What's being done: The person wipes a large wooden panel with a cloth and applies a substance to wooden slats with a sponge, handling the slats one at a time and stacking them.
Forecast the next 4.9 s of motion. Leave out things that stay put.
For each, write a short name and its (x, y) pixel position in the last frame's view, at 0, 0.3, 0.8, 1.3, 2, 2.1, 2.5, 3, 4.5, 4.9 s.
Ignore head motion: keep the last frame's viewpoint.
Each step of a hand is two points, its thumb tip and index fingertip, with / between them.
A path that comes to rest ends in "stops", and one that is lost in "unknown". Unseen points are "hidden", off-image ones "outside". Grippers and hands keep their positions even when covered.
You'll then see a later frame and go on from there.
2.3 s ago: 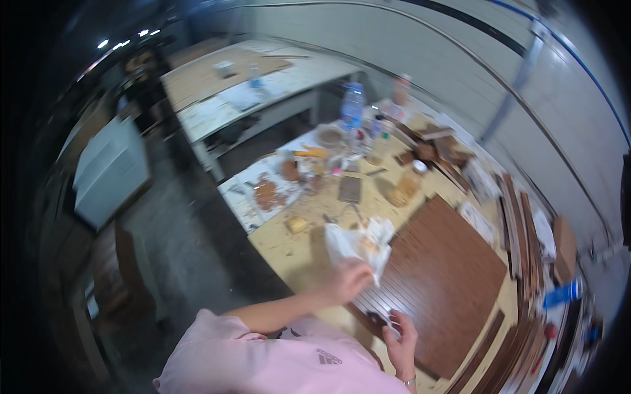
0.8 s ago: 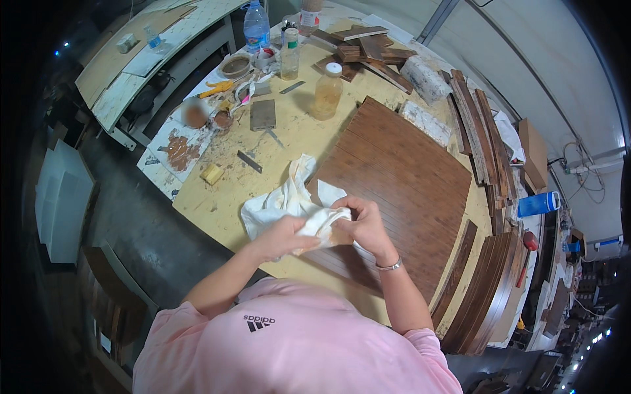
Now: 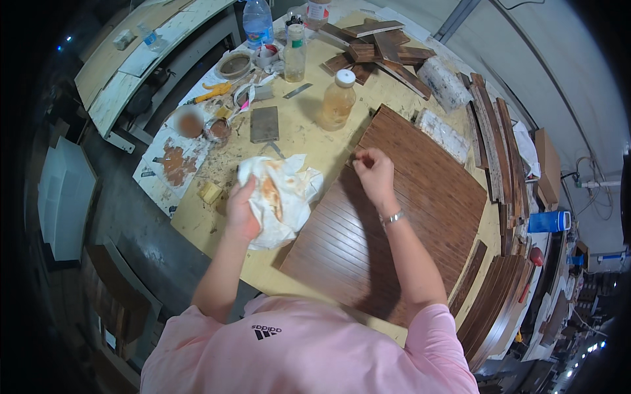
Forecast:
stained white cloth: (276, 197) (291, 190) (281, 125) (305, 153) (294, 138) stops
white-capped bottle of amber liquid: (337, 101) (337, 101) (337, 101) (337, 101) (337, 101) (337, 101) (337, 101) (341, 101) (296, 68) (296, 68)
large panel of brown wooden slats: (392, 215) (392, 215) (392, 215) (392, 215) (392, 215) (392, 215) (392, 215) (392, 215) (397, 225) (389, 239)
left hand: (252, 175)/(263, 169) (277, 164)/(289, 160) (254, 71)/(271, 62) (299, 151)/(292, 148) (339, 213)/(353, 191) (338, 213)/(353, 193) (322, 168)/(322, 144) (334, 122)/(314, 97) (405, 128)/(395, 124) (384, 138)/(373, 133)
right hand: (357, 161)/(360, 156) (350, 132)/(358, 120) (371, 276)/(382, 254) (369, 319)/(376, 307) (360, 306)/(372, 287) (360, 307)/(372, 288) (362, 305)/(374, 287) (365, 309)/(373, 290) (365, 323)/(372, 327) (376, 318)/(377, 322)

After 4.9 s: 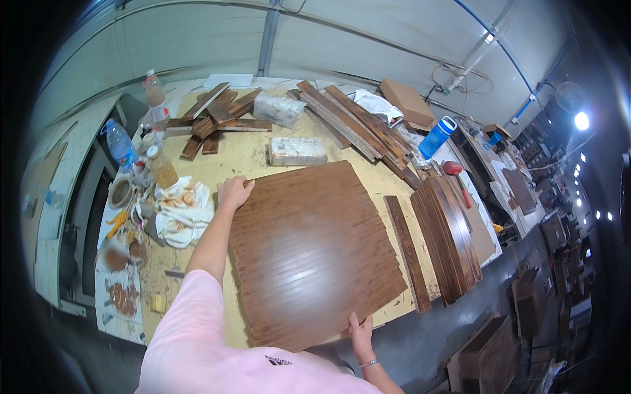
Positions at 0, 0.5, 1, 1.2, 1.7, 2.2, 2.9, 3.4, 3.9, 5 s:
large panel of brown wooden slats: (311, 251) (302, 280) (292, 282) (288, 279) (271, 274) (286, 252) (286, 245) (291, 241) (300, 242) (299, 244)
left hand: (253, 183)/(245, 185) (214, 239)/(205, 242) (198, 288)/(186, 293) (205, 308)/(187, 314) (226, 342)/(214, 345) (293, 339)/(289, 338) (358, 311)/(366, 313) (274, 230)/(278, 233) (266, 166)/(257, 158) (255, 192)/(249, 169)
right hand: (352, 312)/(357, 315) (368, 318)/(371, 309) (358, 286)/(368, 278) (349, 267)/(360, 262) (314, 226)/(328, 221) (297, 187)/(312, 184) (271, 175)/(279, 157) (333, 174)/(341, 161) (338, 176)/(348, 162) (370, 179)/(374, 172)

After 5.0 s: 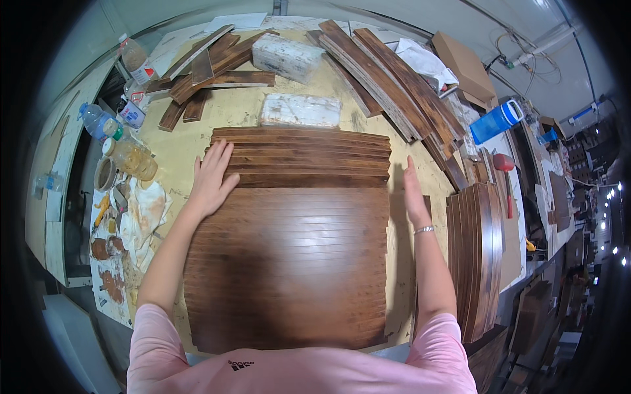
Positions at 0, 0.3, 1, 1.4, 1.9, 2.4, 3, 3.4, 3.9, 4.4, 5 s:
large panel of brown wooden slats: (294, 238) (293, 235) (289, 242) (287, 231) (289, 223) (280, 219) stops
small yellow sponge: (138, 298) (138, 298) (138, 298) (138, 298) (138, 298) (138, 298) (138, 298) (143, 284) (226, 330) (272, 358) (262, 325)
dark brown wooden slat: hidden hidden hidden hidden (300, 309) (291, 326) (269, 317) (253, 304) (273, 306) (275, 272) (309, 243)
left hand: (237, 176)/(230, 144) (241, 182)/(232, 148) (243, 351)/(227, 318) (249, 334)/(235, 295) (249, 321)/(236, 293) (256, 329)/(253, 325) (162, 311)/(151, 308) (151, 288)/(136, 276) (233, 332)/(213, 317) (271, 350)/(260, 339) (269, 336)/(259, 321)
right hand: (401, 170)/(409, 156) (372, 189)/(390, 170) (351, 350)/(360, 316) (352, 323)/(358, 290) (393, 303)/(397, 283) (347, 335)/(350, 329) (305, 337)/(313, 339) (280, 332)/(281, 334) (303, 341)/(304, 345) (294, 300)/(292, 306) (315, 240)/(306, 238)

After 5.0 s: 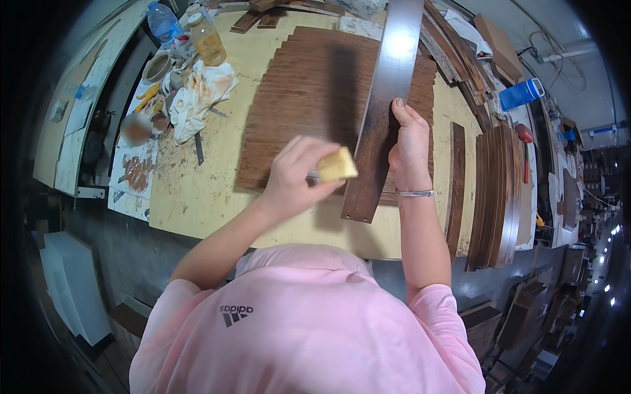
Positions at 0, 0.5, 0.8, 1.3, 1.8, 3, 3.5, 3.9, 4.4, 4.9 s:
small yellow sponge: (336, 165) (340, 205) (369, 176) (338, 106) (246, 109) (265, 149) (230, 120) (275, 110) (324, 182) (350, 224)
dark brown wooden slat: (385, 106) (395, 133) (368, 146) (360, 169) (425, 177) (462, 189) stops
dark brown wooden slat: hidden hidden hidden hidden hidden (348, 205) (333, 171) (339, 175) (348, 163) (389, 106)
left hand: (334, 189)/(335, 159) (335, 226)/(341, 193) (368, 198)/(375, 164) (337, 118)/(333, 87) (247, 114)/(240, 95) (266, 155)/(260, 134) (235, 135)/(218, 108) (277, 126)/(264, 96) (325, 186)/(320, 157) (343, 226)/(353, 200)
right hand: (394, 98)/(385, 99) (396, 107)/(385, 119) (364, 130)/(350, 137) (360, 176)/(352, 202) (437, 189)/(430, 204) (349, 212)/(354, 205) (365, 201)/(359, 207) (370, 208)/(365, 214) (374, 195)/(371, 205) (399, 106)/(389, 111)

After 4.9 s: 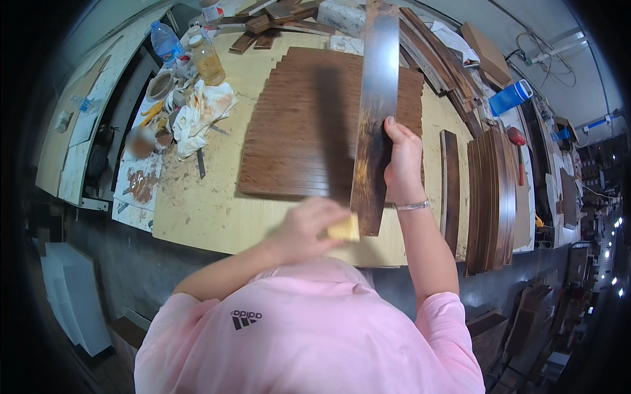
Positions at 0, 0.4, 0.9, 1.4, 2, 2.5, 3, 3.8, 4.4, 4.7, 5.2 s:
small yellow sponge: (343, 229) (336, 231) (373, 165) (329, 110) (260, 96) (239, 130) (266, 143) (222, 136) (256, 135) (277, 138) (268, 136)
dark brown wooden slat: (376, 118) (396, 122) (380, 143) (348, 166) (336, 191) (424, 180) (457, 189) (449, 192) stops
dark brown wooden slat: hidden hidden hidden hidden hidden hidden hidden (317, 211) (334, 193) (334, 198) (342, 198)
left hand: (337, 231)/(346, 206) (332, 237)/(340, 209) (375, 191)/(380, 158) (329, 122)/(324, 95) (266, 103)/(258, 86) (241, 137)/(236, 119) (267, 148)/(263, 131) (225, 145)/(217, 129) (263, 149)/(250, 124) (276, 151)/(270, 122) (269, 147)/(262, 122)
right hand: (387, 119)/(378, 123) (404, 110)/(391, 114) (368, 133)/(360, 136) (346, 187)/(342, 207) (352, 221)/(352, 248) (428, 200)/(424, 206) (443, 203)/(457, 198) (344, 219)/(353, 220) (363, 225)/(366, 236) (366, 231)/(369, 240) (372, 227)/(375, 237)

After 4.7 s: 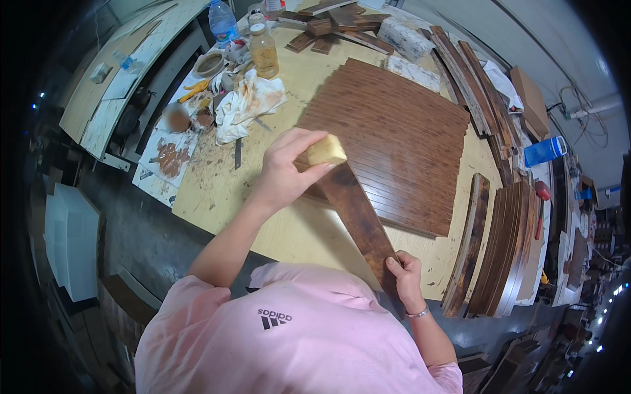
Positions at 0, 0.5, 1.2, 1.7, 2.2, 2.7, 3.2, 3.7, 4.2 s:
small yellow sponge: (325, 152) (319, 147) (364, 163) (384, 196) (375, 233) (417, 256) (427, 204) (307, 103) hidden
dark brown wooden slat: (363, 219) (371, 220) (381, 198) (398, 159) (432, 150) (424, 179) (409, 194) (405, 208) (407, 199)
left hand: (322, 164)/(322, 134) (314, 158)/(313, 132) (356, 181)/(354, 154) (370, 208)/(376, 183) (356, 242)/(370, 218) (404, 261)/(426, 232) (411, 212)/(424, 187) (296, 109)/(286, 90) (240, 133)/(231, 119)
right hand: (386, 257)/(388, 266) (393, 254)/(394, 265) (396, 222)/(389, 231) (410, 162)/(399, 169) (451, 134)/(437, 135) (422, 148)/(418, 151) (409, 181)/(389, 182) (402, 214)/(389, 230) (409, 190)/(387, 194)

